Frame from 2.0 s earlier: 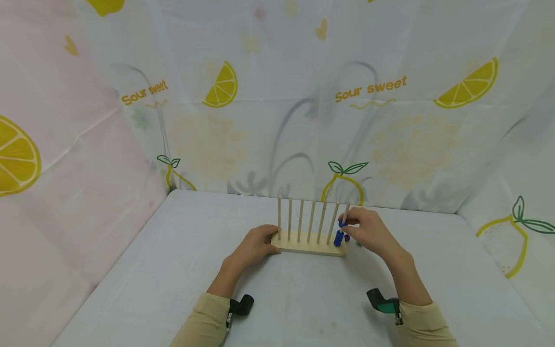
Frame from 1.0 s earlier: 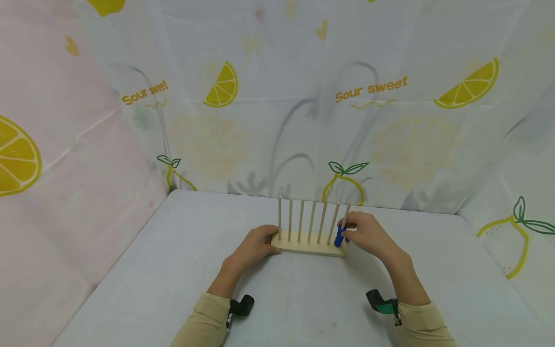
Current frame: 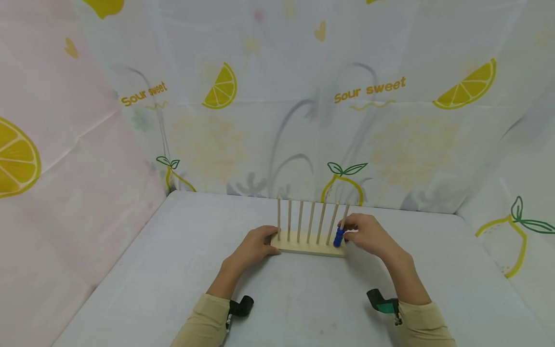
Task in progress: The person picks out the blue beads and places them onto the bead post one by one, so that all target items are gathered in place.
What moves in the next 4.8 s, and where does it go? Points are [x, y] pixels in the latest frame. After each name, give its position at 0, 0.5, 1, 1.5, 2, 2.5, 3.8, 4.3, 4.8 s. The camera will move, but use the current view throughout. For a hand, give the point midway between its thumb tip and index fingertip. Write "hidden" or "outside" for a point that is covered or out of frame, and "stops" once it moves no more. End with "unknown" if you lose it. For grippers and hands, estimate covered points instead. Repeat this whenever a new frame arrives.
right hand: [337, 233] [343, 229] [351, 224] [358, 224] [360, 228] [360, 232] stops

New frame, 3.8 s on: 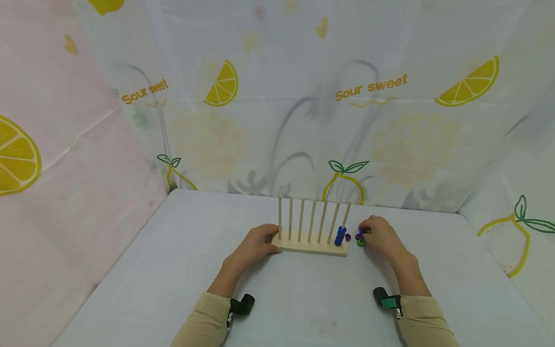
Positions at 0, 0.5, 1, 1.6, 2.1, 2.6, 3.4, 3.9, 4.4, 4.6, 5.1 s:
blue bead: [362, 232] [362, 230] [363, 235] [363, 234] [362, 230] [360, 222] [357, 214] [357, 210] [357, 206] stops
right hand: [358, 234] [357, 231] [360, 232] [359, 237] [357, 232] [354, 224] [351, 216] [351, 211] [351, 208] stops

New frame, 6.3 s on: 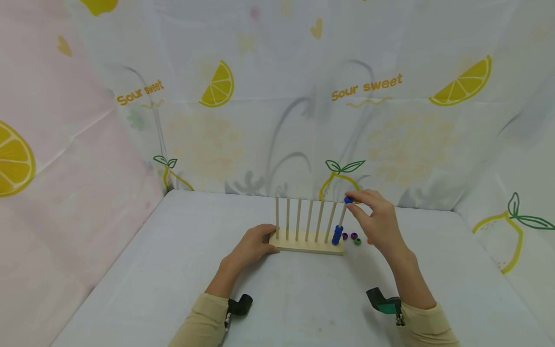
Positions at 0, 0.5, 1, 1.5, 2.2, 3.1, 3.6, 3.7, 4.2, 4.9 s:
blue bead: [349, 200] [347, 201] [346, 204] [344, 207] [342, 213] [341, 219] [341, 221] [341, 221] [340, 223] [340, 225]
right hand: [343, 201] [341, 202] [340, 205] [340, 209] [337, 216] [336, 222] [336, 224] stops

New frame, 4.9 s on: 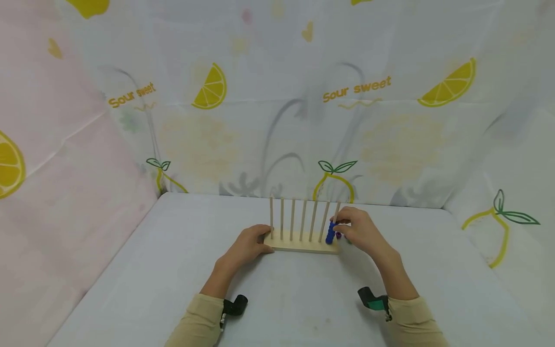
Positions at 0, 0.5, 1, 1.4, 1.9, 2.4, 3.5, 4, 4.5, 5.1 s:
blue bead: hidden hidden hidden hidden [360, 223] [360, 223] [361, 223] [362, 222] [361, 217] [355, 213]
right hand: [329, 227] [329, 229] [336, 229] [347, 229] [357, 224] [358, 221] [356, 224] [357, 224] [356, 219] [349, 214]

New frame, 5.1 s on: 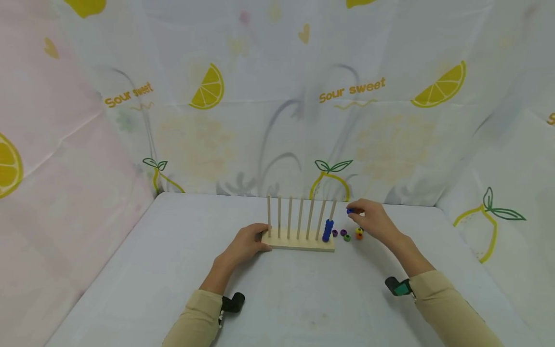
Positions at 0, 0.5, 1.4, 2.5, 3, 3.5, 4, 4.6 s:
blue bead: [350, 211] [346, 208] [344, 201] [337, 197] [335, 198] [333, 204] [331, 214] [331, 218]
right hand: [344, 213] [339, 211] [337, 204] [331, 199] [328, 201] [327, 208] [326, 217] [325, 222]

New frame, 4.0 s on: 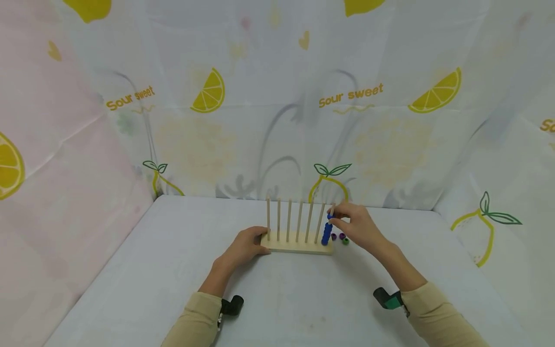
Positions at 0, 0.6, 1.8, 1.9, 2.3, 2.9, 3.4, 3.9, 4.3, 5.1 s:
right hand: [325, 220] [324, 225] [331, 227] [333, 227] [342, 229] [352, 234] [356, 232] [361, 227] [360, 231] [360, 236]

